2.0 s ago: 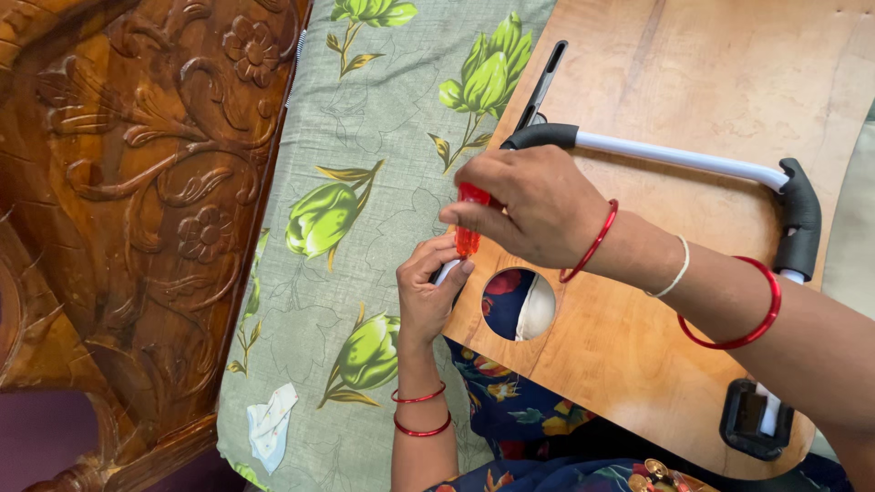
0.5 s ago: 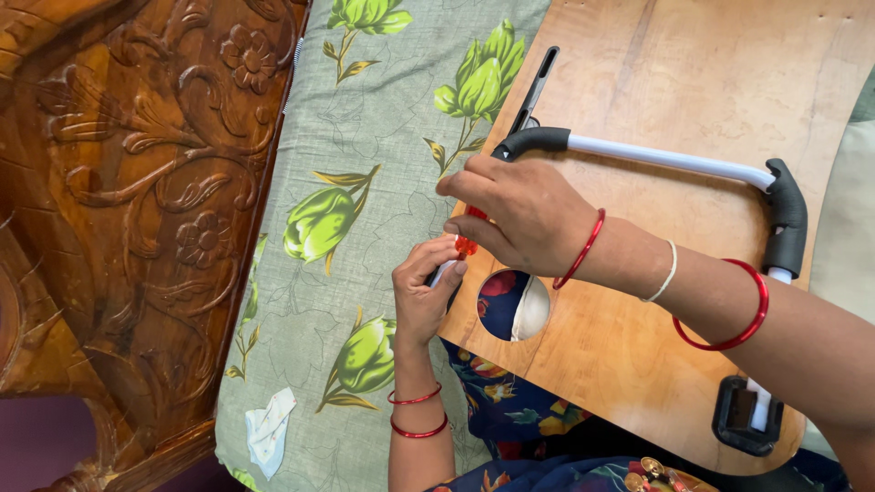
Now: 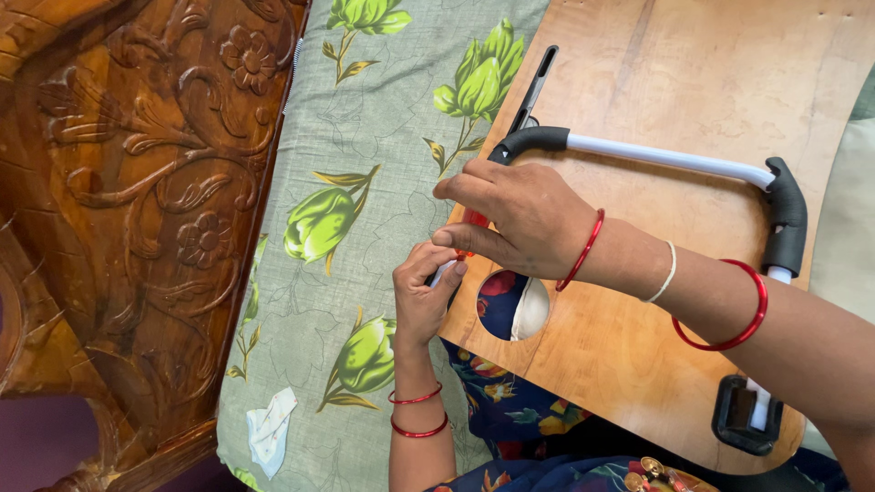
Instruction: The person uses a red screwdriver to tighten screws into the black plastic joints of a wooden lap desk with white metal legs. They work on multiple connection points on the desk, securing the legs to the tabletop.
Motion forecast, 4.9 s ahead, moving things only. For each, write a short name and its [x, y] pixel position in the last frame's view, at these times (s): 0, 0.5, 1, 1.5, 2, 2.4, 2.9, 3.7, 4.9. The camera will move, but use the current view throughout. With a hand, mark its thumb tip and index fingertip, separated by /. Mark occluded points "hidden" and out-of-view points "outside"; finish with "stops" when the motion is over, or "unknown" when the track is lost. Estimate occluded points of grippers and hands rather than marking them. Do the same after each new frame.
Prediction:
red screwdriver: [472, 223] [479, 237] [476, 244] [459, 230] [455, 252] [457, 233] [464, 227] [479, 228] [477, 223]
right hand: [443, 240]/[445, 197] [465, 218]/[475, 196] [475, 223]/[499, 201] [445, 252]/[434, 209] [473, 261]/[468, 244] [442, 259]/[476, 224] [441, 254]/[459, 215] [456, 251]/[468, 221] [456, 242]/[470, 212]

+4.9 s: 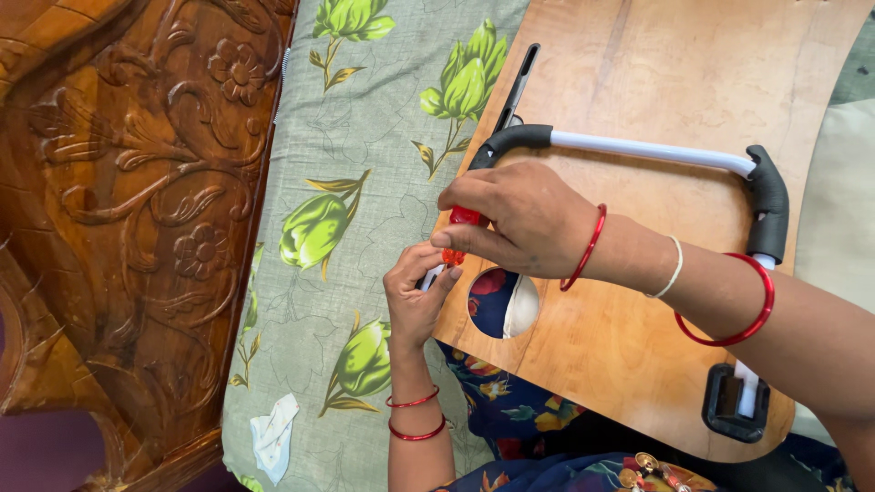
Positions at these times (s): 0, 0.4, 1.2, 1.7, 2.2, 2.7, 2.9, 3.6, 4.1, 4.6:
red screwdriver: [461, 224] [464, 226] [456, 248] [456, 249] [445, 249] [450, 242] [444, 223] [459, 228] [454, 255] [467, 239]
right hand: [440, 244]/[454, 213] [441, 252]/[452, 212] [440, 232]/[447, 206] [447, 233]/[472, 219] [440, 236]/[474, 210] [436, 273]/[443, 244] [435, 249]/[473, 215] [432, 255]/[470, 217] [460, 271]/[460, 252] [456, 260]/[448, 229]

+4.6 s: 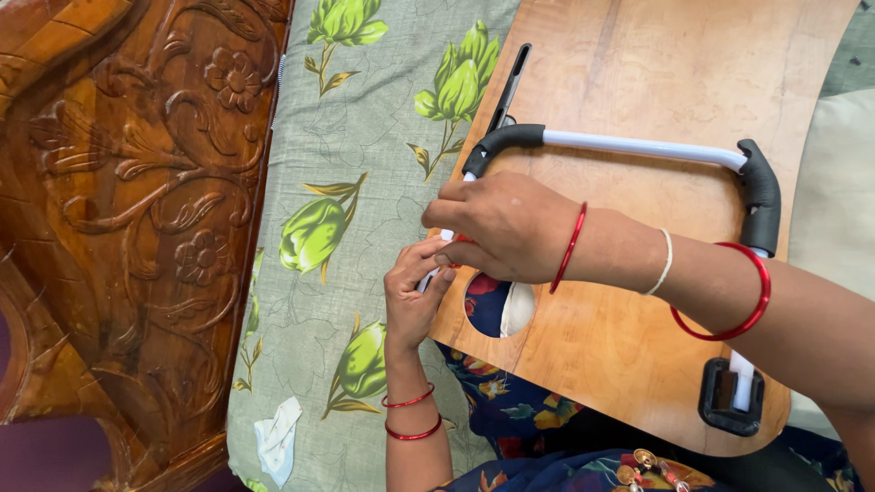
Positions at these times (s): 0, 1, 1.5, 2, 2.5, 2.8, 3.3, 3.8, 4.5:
red screwdriver: [461, 241] [459, 244] [457, 255] [479, 241] stops
left hand: [457, 271]/[456, 257] [457, 270]/[451, 256] [452, 265]/[450, 255] [443, 259]/[443, 249] [439, 257]/[442, 251] stops
right hand: [450, 261]/[442, 231] [436, 266]/[443, 238] [451, 245]/[444, 231] [475, 232]/[476, 213] stops

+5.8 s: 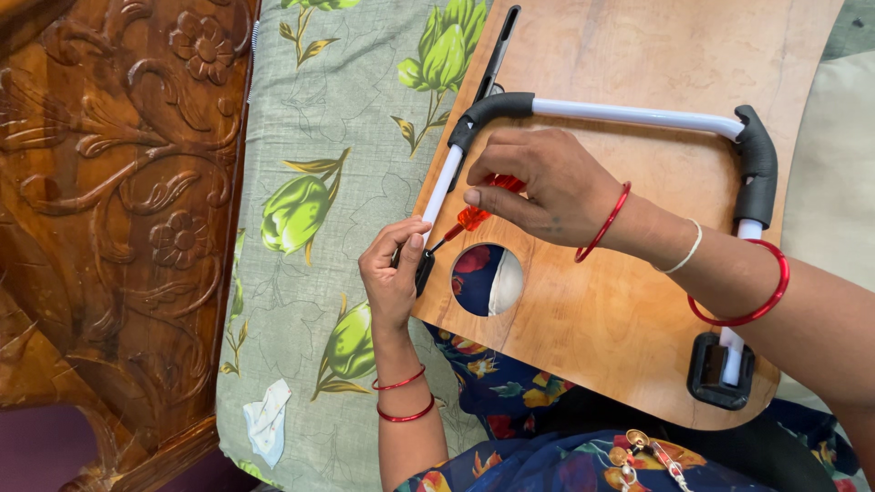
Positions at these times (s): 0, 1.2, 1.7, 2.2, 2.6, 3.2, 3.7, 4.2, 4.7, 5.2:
red screwdriver: [473, 216] [465, 237] [443, 212] [412, 241] [419, 245] [497, 147] [531, 152] [542, 160] [541, 160] [548, 135]
white U-shaped desk leg with black joints: [633, 115] [628, 120] [626, 119] [632, 118] [634, 117] [703, 121] [663, 120] [623, 124] [621, 115] [622, 103]
left hand: [419, 232]/[425, 225] [432, 241]/[438, 237] [394, 244]/[427, 246] [403, 242]/[423, 247] [431, 268]/[425, 249] [431, 255]/[427, 259] [427, 249]/[424, 242] [427, 253]/[423, 254] [428, 256]/[422, 254] [442, 239]/[433, 237]
right hand: [466, 201]/[481, 191] [466, 225]/[463, 197] [416, 238]/[412, 197] [408, 234]/[381, 208] [411, 241]/[398, 206] [514, 142]/[510, 115] [548, 146]/[545, 128] [554, 155]/[553, 142] [556, 153]/[555, 147] [573, 124]/[569, 118]

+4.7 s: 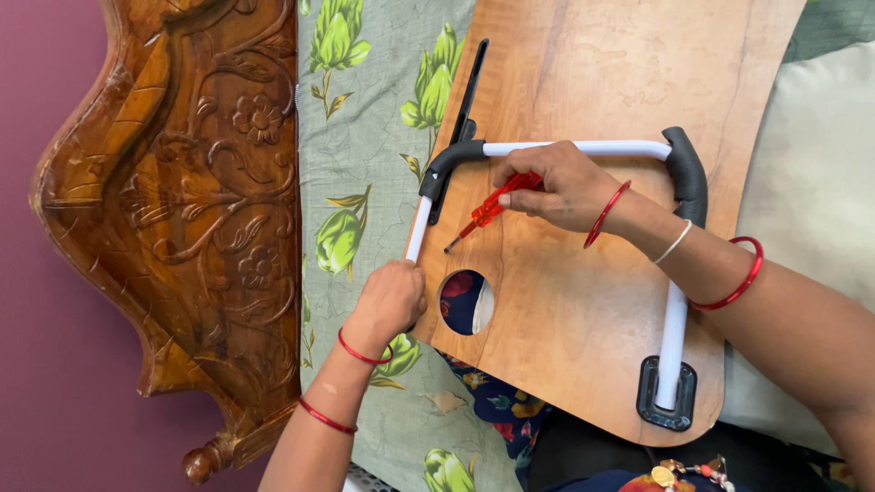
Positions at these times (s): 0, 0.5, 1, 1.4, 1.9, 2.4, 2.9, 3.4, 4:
red screwdriver: [491, 208] [495, 184] outside outside outside [642, 72] [621, 96] [780, 123] [697, 245]
white U-shaped desk leg with black joints: [581, 148] [569, 143] [562, 124] [562, 124] [562, 124] [493, 132] [451, 116] [401, 85] [453, 80]
left hand: [416, 292]/[411, 291] [422, 280]/[415, 277] [595, 82]/[591, 82] outside [446, 190]/[438, 181] [361, 260]/[348, 257] [345, 265]/[343, 271] [329, 291]/[339, 292] [358, 307]/[368, 302]
right hand: [504, 201]/[504, 193] [516, 172]/[514, 164] outside outside [731, 11]/outside [659, 109]/[675, 74] [647, 142]/[646, 98] [856, 168]/[823, 156] [716, 319]/[724, 289]

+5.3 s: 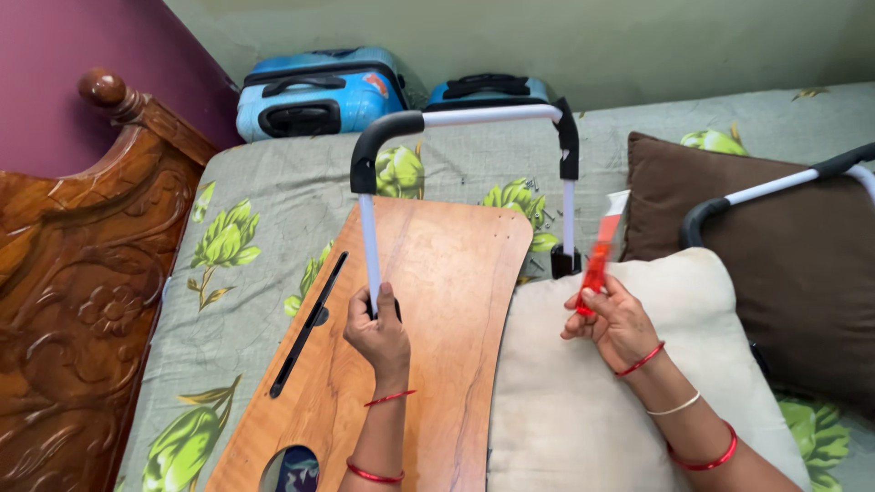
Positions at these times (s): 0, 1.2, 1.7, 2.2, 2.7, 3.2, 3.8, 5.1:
red screwdriver: [599, 260] [431, 373] [422, 376] [422, 377] [417, 401] [542, 215] [559, 215] [445, 335]
white U-shaped desk leg with black joints: [488, 113] [405, 301] [408, 298] [412, 299] [417, 308] [407, 319] stops
small dark screw: hidden hidden hidden hidden hidden hidden [528, 218] [377, 370]
left hand: [384, 283]/[382, 289] [251, 392]/[253, 408] [230, 404]/[225, 404] [246, 425]/[239, 419] [257, 440]/[234, 425] [396, 374]/[372, 338] [433, 343]/[420, 324] [363, 377]/[372, 367]
right hand: [593, 288]/[588, 265] [474, 443]/[439, 403] [454, 441]/[429, 410] [460, 437]/[434, 414] [450, 461]/[430, 432] [534, 208]/[543, 207] [564, 204]/[570, 210] [500, 296]/[468, 315]

